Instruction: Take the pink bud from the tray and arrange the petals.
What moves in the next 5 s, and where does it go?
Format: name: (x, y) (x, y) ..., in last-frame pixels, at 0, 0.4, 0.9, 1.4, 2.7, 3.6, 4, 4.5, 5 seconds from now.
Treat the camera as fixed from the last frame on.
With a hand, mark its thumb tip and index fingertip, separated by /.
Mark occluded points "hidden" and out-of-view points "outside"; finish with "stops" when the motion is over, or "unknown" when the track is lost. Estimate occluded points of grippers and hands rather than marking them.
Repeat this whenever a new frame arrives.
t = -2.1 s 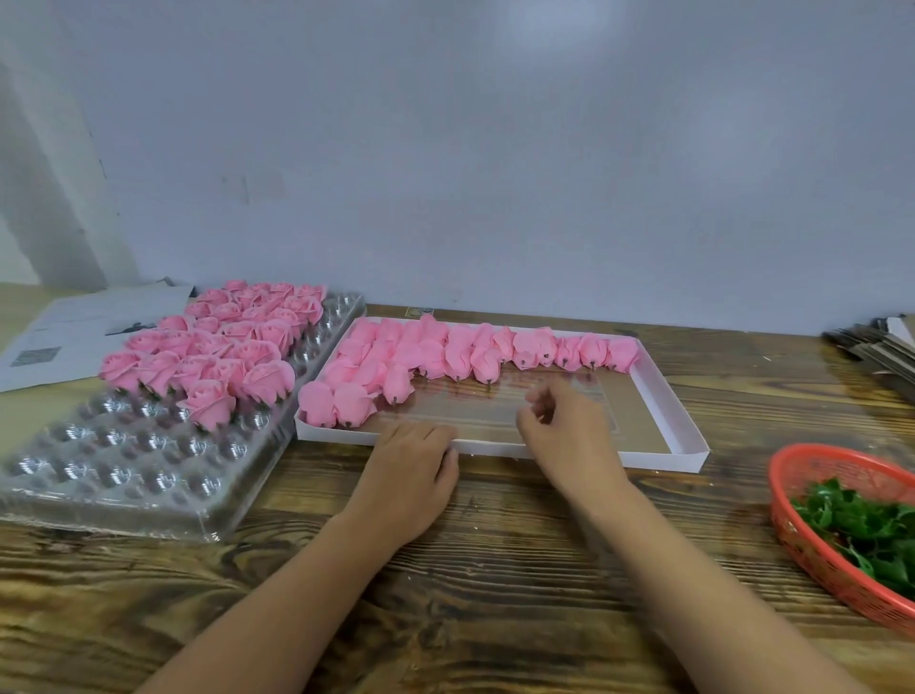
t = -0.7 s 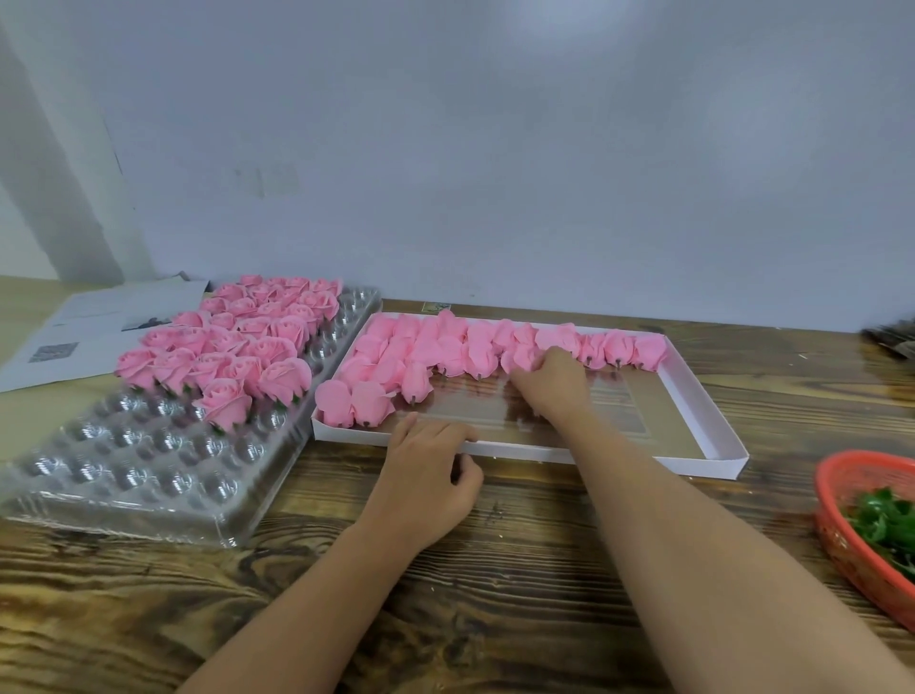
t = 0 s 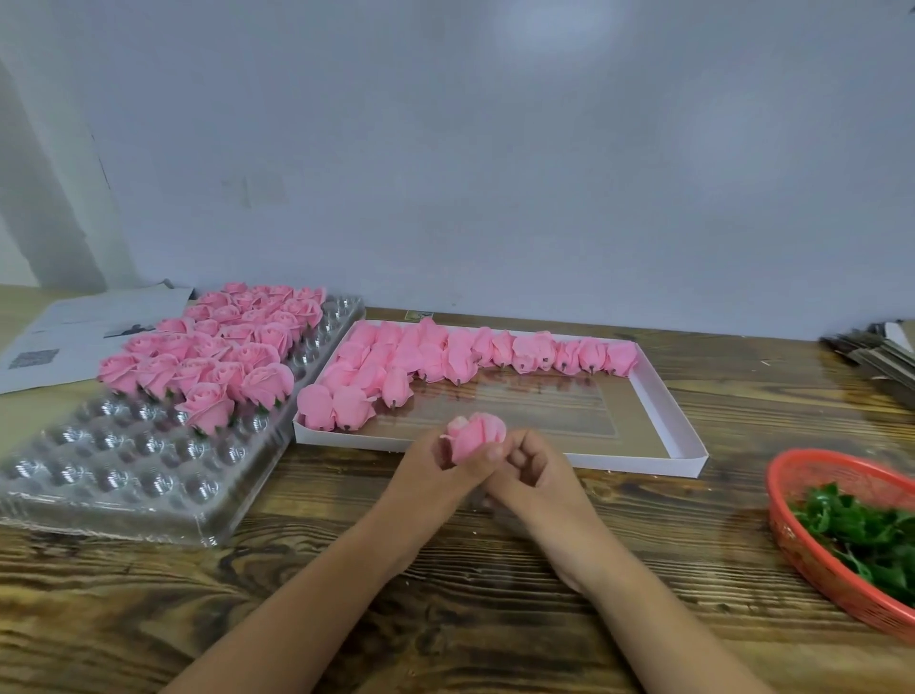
pink rose bud: (475, 436) (477, 430) (480, 426) (471, 438) (457, 441) (498, 447) (499, 448) (497, 450) (492, 440)
left hand: (510, 443)/(512, 449) (528, 441)/(539, 418) (530, 430)/(535, 409) (521, 441)/(536, 416) (491, 393)/(514, 417) (516, 458)/(509, 424) (514, 465)/(510, 426) (510, 464)/(511, 431) (501, 455)/(499, 425)
right hand: (475, 465)/(479, 460) (478, 467)/(464, 440) (483, 465)/(474, 435) (480, 476)/(465, 448) (462, 473)/(477, 442) (509, 440)/(491, 432) (510, 440)/(488, 438) (506, 437)/(486, 444) (769, 430)/(754, 419)

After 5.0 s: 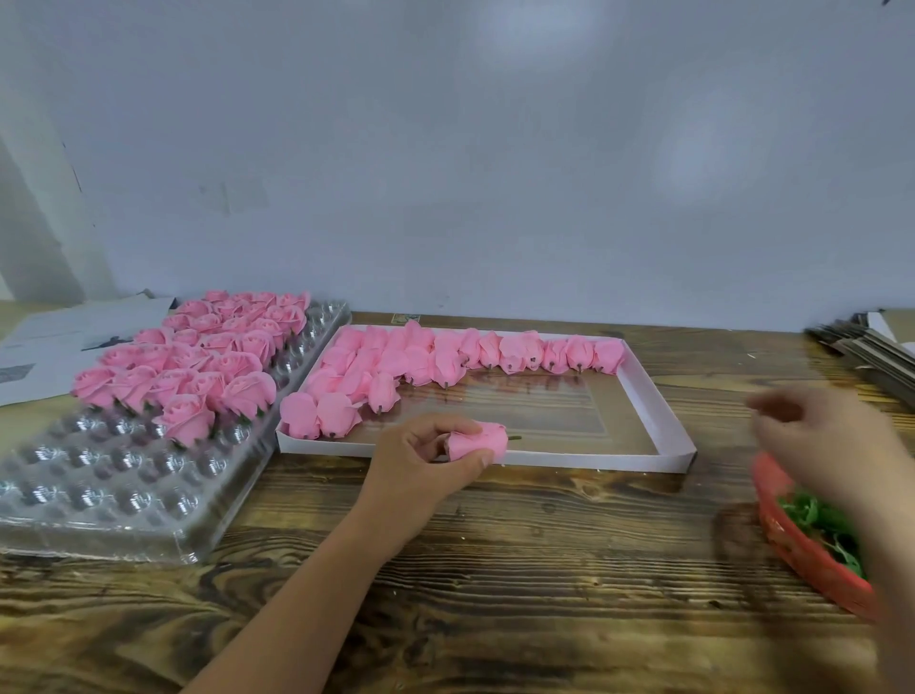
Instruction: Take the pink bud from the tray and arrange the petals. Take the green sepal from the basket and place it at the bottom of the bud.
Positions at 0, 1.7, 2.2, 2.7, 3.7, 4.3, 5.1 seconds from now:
green sepal: hidden hidden hidden hidden (572, 451) (544, 434) (520, 441)

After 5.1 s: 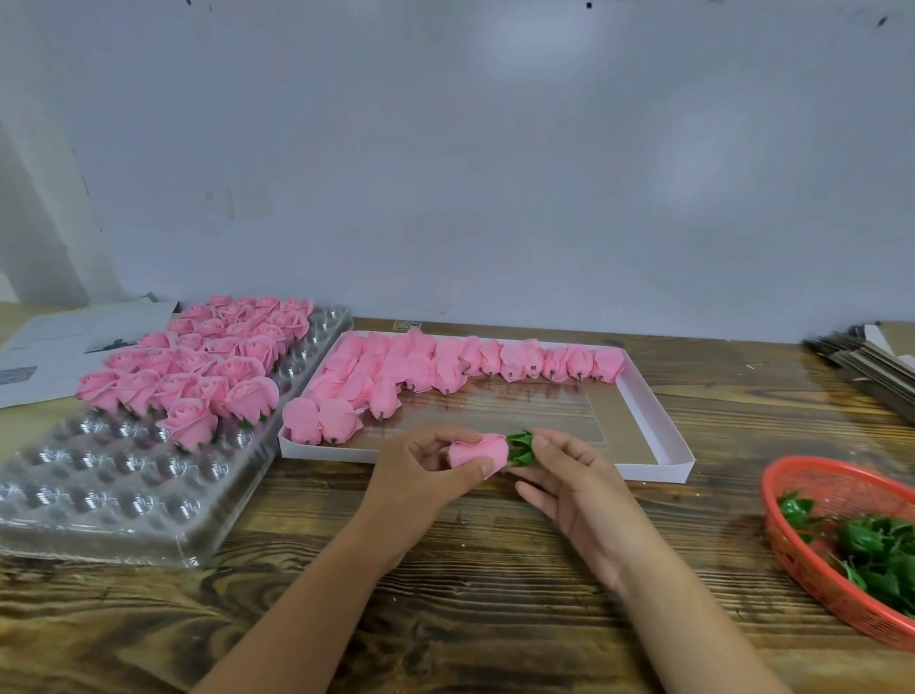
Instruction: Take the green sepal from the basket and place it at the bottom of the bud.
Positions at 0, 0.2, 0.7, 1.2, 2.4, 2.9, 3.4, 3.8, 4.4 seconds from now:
pink rose bud: (479, 452) (479, 455) (478, 457) (473, 452) (474, 469) (490, 447) (457, 474) stops
green sepal: (520, 449) (517, 451) (508, 455) (503, 450) (500, 473) (512, 468) (468, 525) (476, 504) (461, 527)
left hand: (490, 464)/(487, 432) (492, 467)/(489, 433) (492, 467)/(490, 440) (494, 463)/(487, 436) (494, 481)/(493, 452) (512, 475)/(505, 430) (516, 470)/(523, 477) (505, 455)/(519, 454) (511, 459)/(531, 475)
right hand: (530, 439)/(519, 432) (527, 438)/(515, 435) (517, 452)/(507, 439) (511, 460)/(503, 443) (507, 479)/(500, 460) (489, 476)/(489, 440) (463, 505)/(435, 495) (445, 511)/(452, 471) (465, 518)/(440, 514)

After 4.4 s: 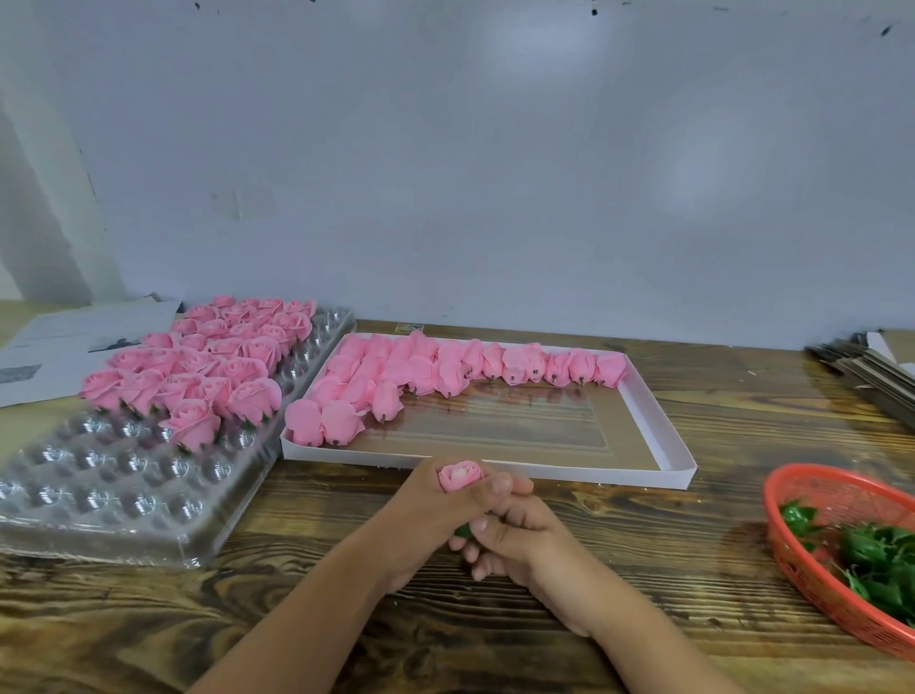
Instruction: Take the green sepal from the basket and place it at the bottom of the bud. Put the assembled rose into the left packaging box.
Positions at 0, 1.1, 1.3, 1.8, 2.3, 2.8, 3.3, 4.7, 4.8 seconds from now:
pink rose bud: (460, 477) (459, 473) (454, 469) (472, 475) (477, 471) (466, 499) (476, 472) (385, 347) (360, 330)
green sepal: (463, 531) (484, 507) (481, 502) hidden hidden hidden hidden hidden hidden
left hand: (514, 464)/(533, 480) (505, 449)/(524, 477) (503, 447)/(519, 463) (496, 444)/(498, 424) (515, 477)/(521, 455) (506, 464)/(511, 467) (522, 497)/(514, 451) (406, 369)/(391, 332) (382, 349)/(364, 314)
right hand: (467, 523)/(441, 518) (465, 518)/(443, 521) (455, 514)/(447, 481) (463, 506)/(458, 468) (475, 497)/(468, 456) (456, 521)/(447, 494) (479, 504)/(464, 459) (497, 496)/(498, 462) (501, 499)/(496, 465)

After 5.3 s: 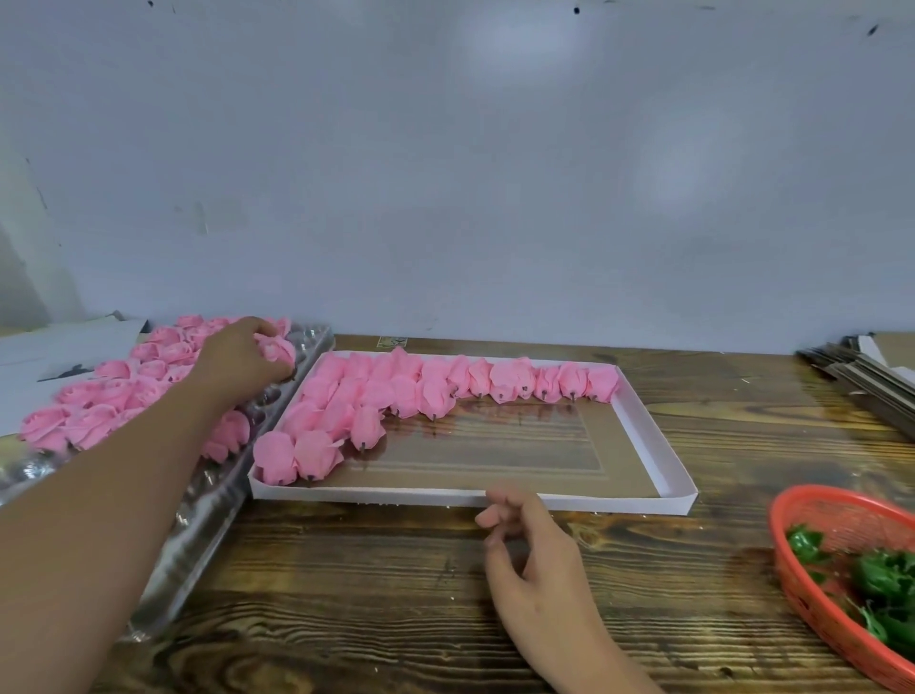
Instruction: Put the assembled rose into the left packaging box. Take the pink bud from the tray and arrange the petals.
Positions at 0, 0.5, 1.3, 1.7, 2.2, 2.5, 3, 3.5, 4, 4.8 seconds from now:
pink rose bud: (366, 428) (366, 428) (366, 428) (366, 428) (366, 428) (366, 428) (371, 424) (376, 421) (392, 423) (402, 420)
left hand: (284, 370)/(274, 337) (276, 369)/(272, 360) (263, 360)/(264, 388) (263, 366)/(256, 386) (282, 358)/(292, 340) (374, 397)/(383, 390) (389, 430)/(387, 420) (376, 421)/(362, 406) (397, 420)/(379, 407) (410, 432)/(403, 420)
right hand: (488, 544)/(479, 504) (489, 538)/(478, 500) (491, 535)/(477, 501) (491, 536)/(477, 504) (492, 536)/(475, 503) (494, 536)/(477, 508) (505, 531)/(491, 505) stops

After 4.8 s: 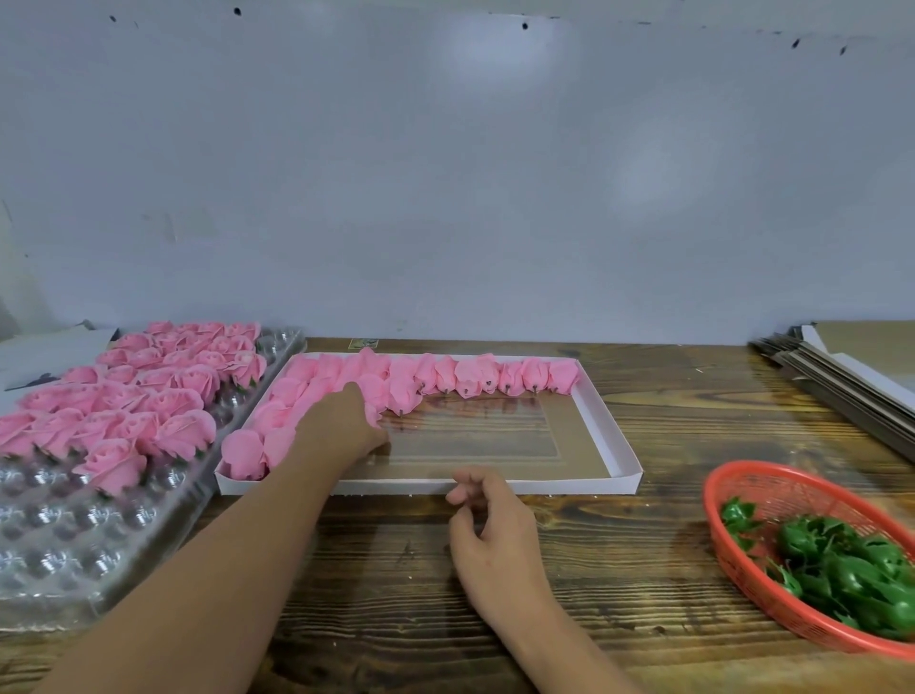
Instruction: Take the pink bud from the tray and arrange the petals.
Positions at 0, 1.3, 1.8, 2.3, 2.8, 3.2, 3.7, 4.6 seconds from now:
pink rose bud: (367, 415) (439, 453) (445, 457) (417, 469) (408, 495) (400, 481) (405, 489) (407, 496)
left hand: (376, 427)/(368, 415) (454, 458)/(456, 437) (472, 463)/(478, 444) (486, 468)/(496, 457) (476, 471)/(495, 477) (433, 433)/(473, 448) (448, 435)/(482, 449) (434, 436)/(477, 449)
right hand: (459, 512)/(444, 484) (451, 481)/(452, 454) (453, 480)/(461, 444) (441, 489)/(418, 469) (442, 501)/(411, 495) (415, 515)/(436, 462) (425, 513)/(430, 485) (416, 520)/(420, 481)

